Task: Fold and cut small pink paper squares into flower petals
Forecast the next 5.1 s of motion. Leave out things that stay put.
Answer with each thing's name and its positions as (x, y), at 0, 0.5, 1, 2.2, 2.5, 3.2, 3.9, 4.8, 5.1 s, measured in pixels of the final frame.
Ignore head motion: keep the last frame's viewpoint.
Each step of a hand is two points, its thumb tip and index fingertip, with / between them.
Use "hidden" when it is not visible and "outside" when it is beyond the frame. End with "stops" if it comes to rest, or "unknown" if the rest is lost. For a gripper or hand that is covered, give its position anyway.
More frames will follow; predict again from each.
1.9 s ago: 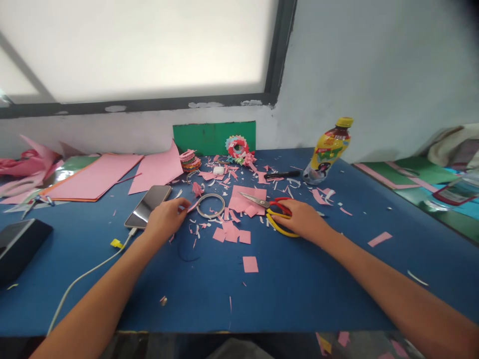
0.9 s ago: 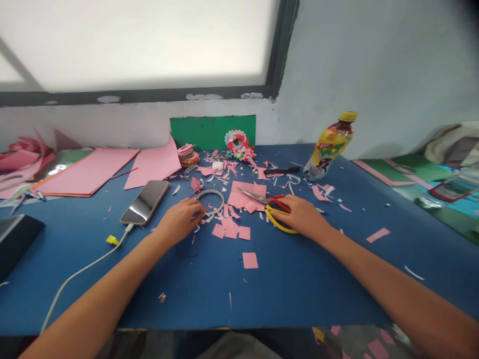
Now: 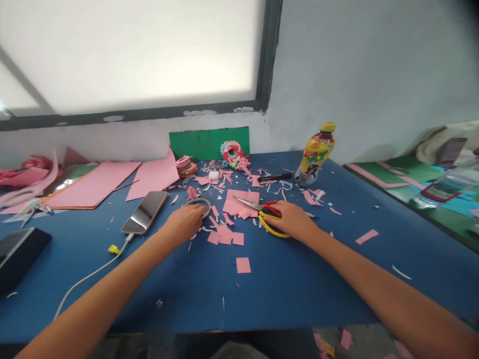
thin white tape roll: (198, 207) (183, 194) stops
small pink paper square: hidden hidden hidden hidden hidden hidden (223, 251) (230, 220) (230, 219)
bunch of small pink paper squares: (225, 236) (225, 236) (225, 236) (233, 253) (236, 253) stops
larger pink paper pieces: (240, 203) (240, 204) (235, 186) stops
left hand: (199, 217)/(208, 213) (219, 242)/(226, 226) (214, 217)/(216, 204) (208, 251)/(214, 225) (207, 260)/(214, 230) (202, 239)/(207, 218) (225, 259)/(225, 248) (228, 219)/(228, 223) (224, 219)/(230, 221)
right hand: (264, 216)/(267, 210) (268, 219)/(275, 215) (246, 233)/(233, 231) (234, 250)/(223, 247) (229, 231)/(217, 225) (212, 207)/(205, 204) (246, 254)/(237, 245) (231, 219)/(232, 220) (233, 217)/(230, 221)

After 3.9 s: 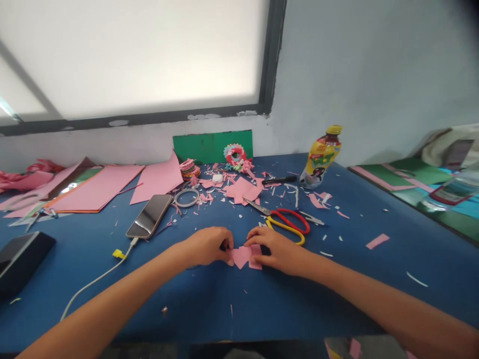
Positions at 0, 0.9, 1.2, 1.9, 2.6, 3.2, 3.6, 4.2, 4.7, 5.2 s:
small pink paper square: (230, 255) (236, 223) (236, 222) (236, 223) (238, 219) (237, 205) (232, 205) (230, 200) (224, 196) (234, 204)
left hand: (232, 263)/(232, 252) (235, 222)/(234, 226) (230, 222)/(236, 224) (229, 225)/(234, 227) (236, 218)/(236, 223) (233, 208)/(235, 208) (226, 211)/(229, 211) (233, 199)/(230, 203) (231, 198)/(229, 204) (237, 206)/(240, 206)
right hand: (254, 259)/(244, 249) (238, 222)/(239, 223) (239, 220)/(236, 224) (243, 224)/(237, 228) (239, 216)/(238, 218) (243, 206)/(243, 204) (238, 208)/(240, 210) (249, 203)/(255, 207) (281, 226)/(283, 211) (282, 215)/(283, 211)

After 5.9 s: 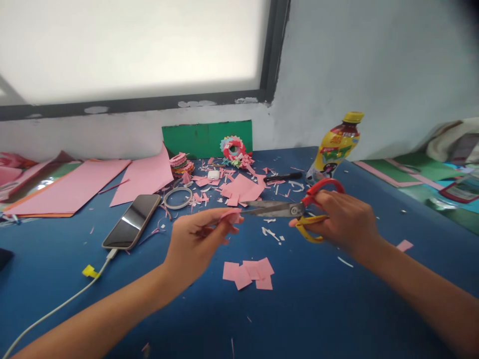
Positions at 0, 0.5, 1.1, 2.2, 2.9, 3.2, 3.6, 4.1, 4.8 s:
small pink paper square: (232, 214) (235, 221) (238, 221) (239, 221) stops
left hand: (232, 220)/(240, 216) (238, 225)/(247, 225) (235, 228)/(248, 223) (241, 230)/(250, 227) (241, 228)/(250, 228) (238, 231)/(250, 227) (239, 229)/(250, 226) (239, 230)/(251, 228) (240, 233)/(251, 231)
right hand: (292, 213)/(307, 204) (293, 217)/(309, 206) (290, 219)/(310, 207) (289, 220)/(307, 209) (291, 220)/(310, 209) (291, 221)/(310, 208) (291, 221)/(307, 209) (292, 216)/(311, 212) (288, 225)/(308, 207)

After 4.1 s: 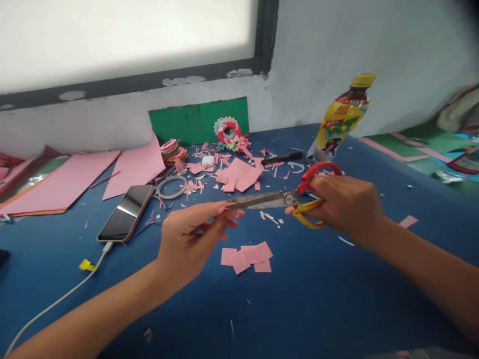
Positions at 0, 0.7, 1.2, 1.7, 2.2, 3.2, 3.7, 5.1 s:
red and yellow scissors: (293, 198) (294, 200) (292, 201) (292, 200) (292, 200) (292, 201) (288, 186) (278, 191)
left hand: (230, 217)/(243, 214) (232, 220)/(243, 218) (232, 223)/(246, 221) (234, 221)/(245, 218) (237, 219)/(246, 220) (234, 219)/(245, 223) (237, 209)/(244, 214) (223, 218)/(231, 216)
right hand: (290, 198)/(311, 193) (286, 208)/(307, 188) (285, 207)/(306, 190) (285, 205)/(309, 194) (289, 202)/(313, 194) (288, 203)/(312, 196) (284, 195)/(302, 185) (235, 214)/(230, 215)

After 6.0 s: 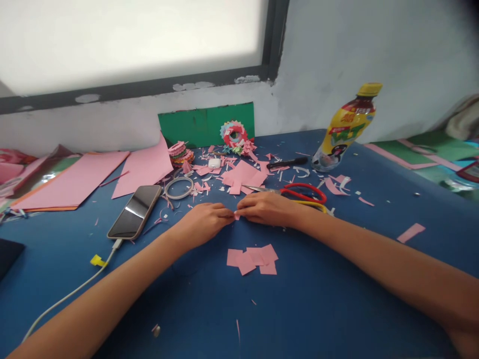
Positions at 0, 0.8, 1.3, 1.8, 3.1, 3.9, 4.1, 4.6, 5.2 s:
small pink paper square: (237, 215) (236, 215) (236, 217) (236, 217) (234, 206) (236, 202) (239, 200) (235, 199) (236, 197)
left hand: (230, 222)/(237, 222) (232, 216)/(234, 217) (238, 216)/(230, 216) (237, 217)/(232, 217) (229, 209)/(234, 211) (234, 207)/(238, 211) (234, 206)/(236, 211) (235, 200)/(233, 202) (239, 198)/(235, 190)
right hand: (243, 217)/(236, 218) (238, 216)/(237, 215) (237, 217)/(239, 215) (238, 217)/(239, 215) (236, 207)/(238, 210) (241, 204)/(237, 207) (251, 192)/(249, 197) (238, 198)/(236, 204) (298, 204)/(301, 199)

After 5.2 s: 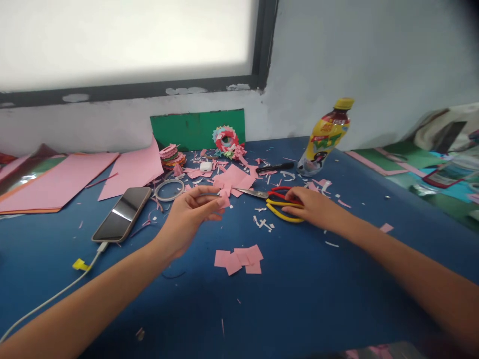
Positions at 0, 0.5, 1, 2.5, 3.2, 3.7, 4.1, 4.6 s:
red and yellow scissors: (270, 198) (275, 193) (268, 226) (271, 231) (270, 214) (277, 213) stops
small pink paper square: (223, 199) (231, 208) (226, 207) (230, 209) (231, 204) (232, 208) (227, 214) (227, 220)
left hand: (226, 201)/(222, 193) (233, 205)/(233, 207) (227, 203)/(226, 207) (233, 206)/(233, 207) (233, 207)/(232, 202) (235, 211)/(232, 209) (232, 219)/(235, 214) (223, 222)/(228, 224)
right hand: (284, 207)/(287, 202) (277, 208)/(278, 198) (273, 257)/(276, 241) (269, 246)/(273, 245) (273, 221)/(273, 209) (234, 212)/(231, 215) (224, 215)/(229, 222) (230, 218)/(236, 223)

